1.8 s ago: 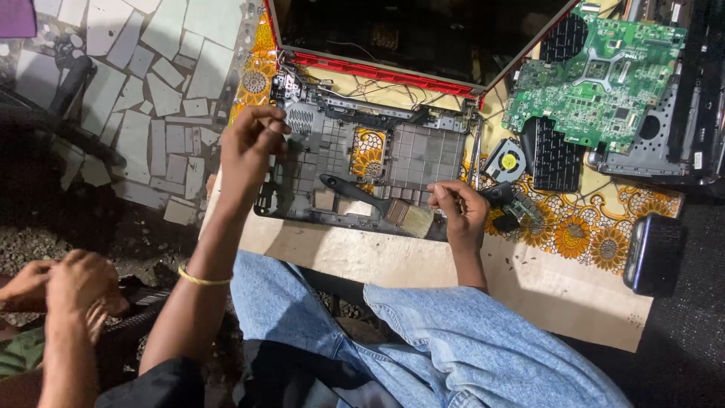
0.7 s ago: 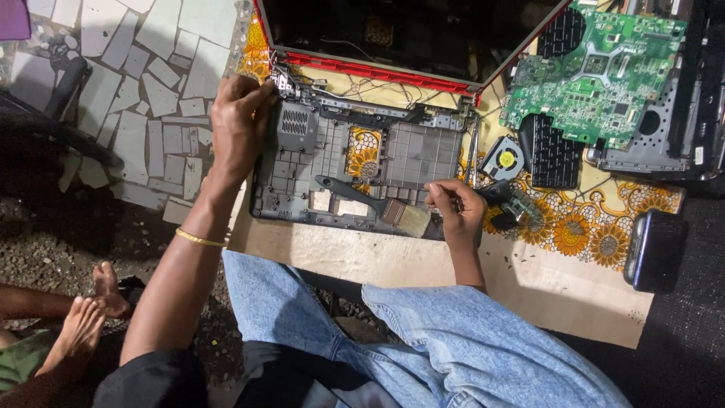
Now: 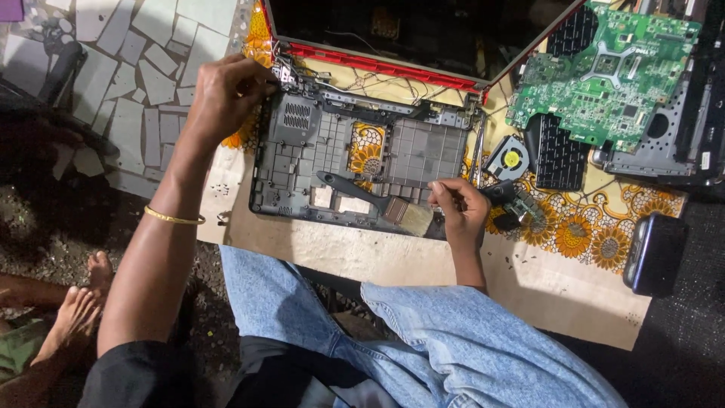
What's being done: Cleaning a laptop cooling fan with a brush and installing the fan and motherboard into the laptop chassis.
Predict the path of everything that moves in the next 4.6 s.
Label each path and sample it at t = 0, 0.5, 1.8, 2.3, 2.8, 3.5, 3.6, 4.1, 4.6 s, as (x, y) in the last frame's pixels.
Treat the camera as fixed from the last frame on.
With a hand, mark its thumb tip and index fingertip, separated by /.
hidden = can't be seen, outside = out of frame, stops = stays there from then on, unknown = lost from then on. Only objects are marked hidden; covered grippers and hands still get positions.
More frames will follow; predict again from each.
left hand: (268, 81)/(271, 80) (274, 82)/(276, 86) (278, 84)/(271, 89) (280, 94)/(276, 79) (277, 97)/(268, 80) (282, 84)/(269, 80) (283, 83)/(270, 78) (273, 84)/(272, 73) (275, 77)/(274, 74)

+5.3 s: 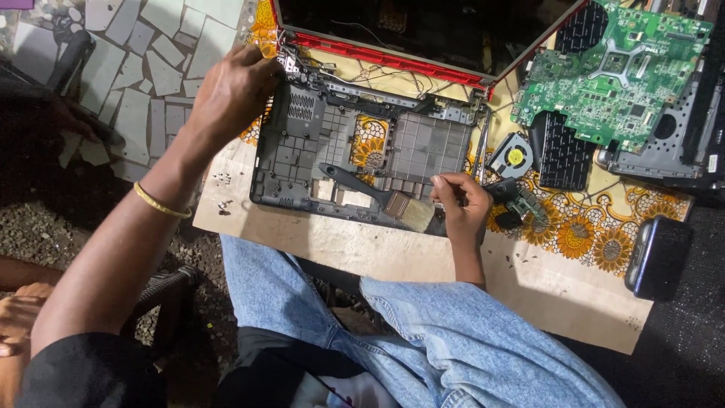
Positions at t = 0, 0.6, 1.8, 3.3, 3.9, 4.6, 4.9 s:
small screw with black plastic fragment: hidden hidden hidden (320, 206) (326, 196) (331, 206) (333, 221)
left hand: (279, 70)/(277, 71) (286, 100)/(275, 77) (260, 98)/(264, 72) (309, 207)/(319, 192) (316, 198)/(322, 181) (321, 208)/(327, 198) (324, 222)/(328, 211)

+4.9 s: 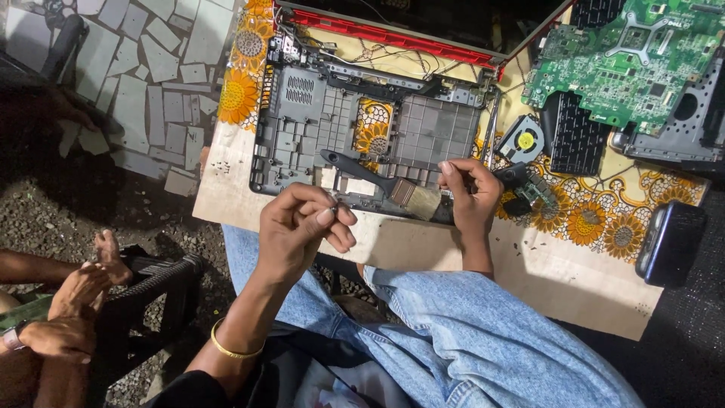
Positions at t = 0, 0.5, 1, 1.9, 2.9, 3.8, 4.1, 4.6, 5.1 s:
small screw with black plastic fragment: (335, 210) (335, 226) (341, 244) hidden hidden (423, 193) (420, 193) (424, 174) (422, 177)
left hand: (327, 210)/(330, 200) (328, 232)/(326, 215) (340, 248)/(337, 241) (345, 204)/(344, 214) (409, 144)/(409, 144) (411, 199)/(420, 186) (415, 199)/(420, 187) (422, 180)/(425, 171) (416, 182)/(417, 160)
right hand: (445, 162)/(440, 166) (442, 164)/(439, 167) (444, 166)/(440, 169) (445, 165)/(441, 170) (446, 165)/(442, 169) (442, 164)/(438, 170) (441, 167)/(438, 170) (429, 176)/(430, 173) (427, 177)/(429, 173)

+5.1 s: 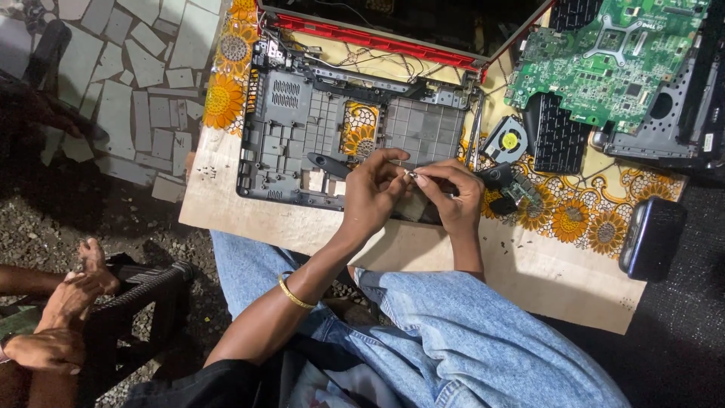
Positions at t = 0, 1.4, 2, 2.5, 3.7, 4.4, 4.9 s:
left hand: (405, 180)/(406, 158) (392, 183)/(395, 175) (339, 202)/(340, 199) (336, 204)/(336, 200) (339, 210)/(341, 204) stops

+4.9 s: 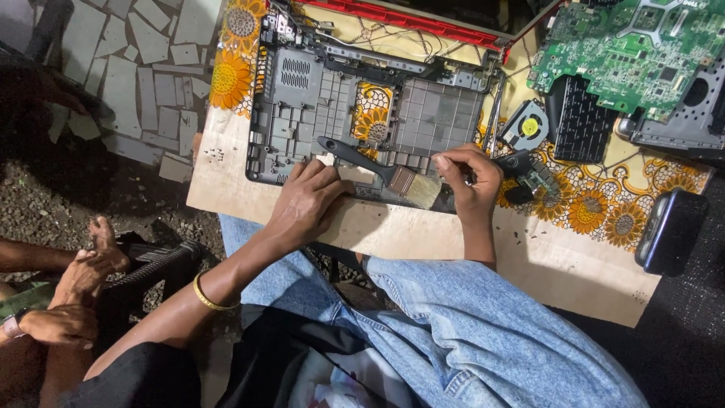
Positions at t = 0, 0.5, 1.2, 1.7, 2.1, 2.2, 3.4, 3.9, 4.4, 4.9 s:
left hand: (349, 195)/(351, 191) (353, 196)/(349, 190) (340, 199)/(339, 192) (308, 147)/(314, 136) (316, 148)/(325, 138) (288, 137)/(294, 126) (293, 43)/(293, 28) (275, 61)/(270, 37) (208, 149)/(212, 143) (239, 137)/(236, 139)

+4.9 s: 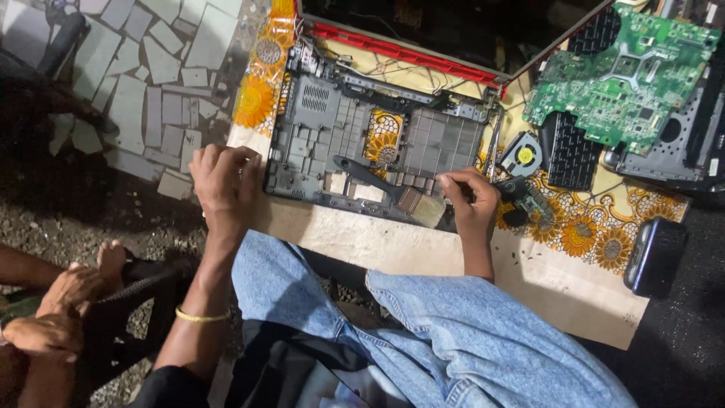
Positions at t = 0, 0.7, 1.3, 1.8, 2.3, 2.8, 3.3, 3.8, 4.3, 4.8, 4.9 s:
blue-handled screwdriver: (491, 170) (491, 170) (491, 170) (491, 170) (491, 170) (491, 170) (515, 174) (303, 106) (332, 145) (350, 140) (343, 137)
left hand: (259, 155)/(256, 157) (345, 158)/(342, 158) (343, 158)/(338, 140) (354, 158)/(345, 144) (354, 175)/(357, 145) (489, 224)/(493, 227) (505, 239)/(514, 242) (222, 85)/(220, 68) (271, 134)/(267, 108) (299, 129)/(297, 101) (288, 129)/(285, 100)
right hand: (442, 174)/(440, 177) (463, 177)/(454, 180) (361, 172)/(360, 159) (360, 160)/(357, 152) (368, 160)/(365, 156) (384, 154)/(381, 158) (375, 154)/(374, 157) (390, 155)/(387, 161) (448, 128)/(410, 114) stops

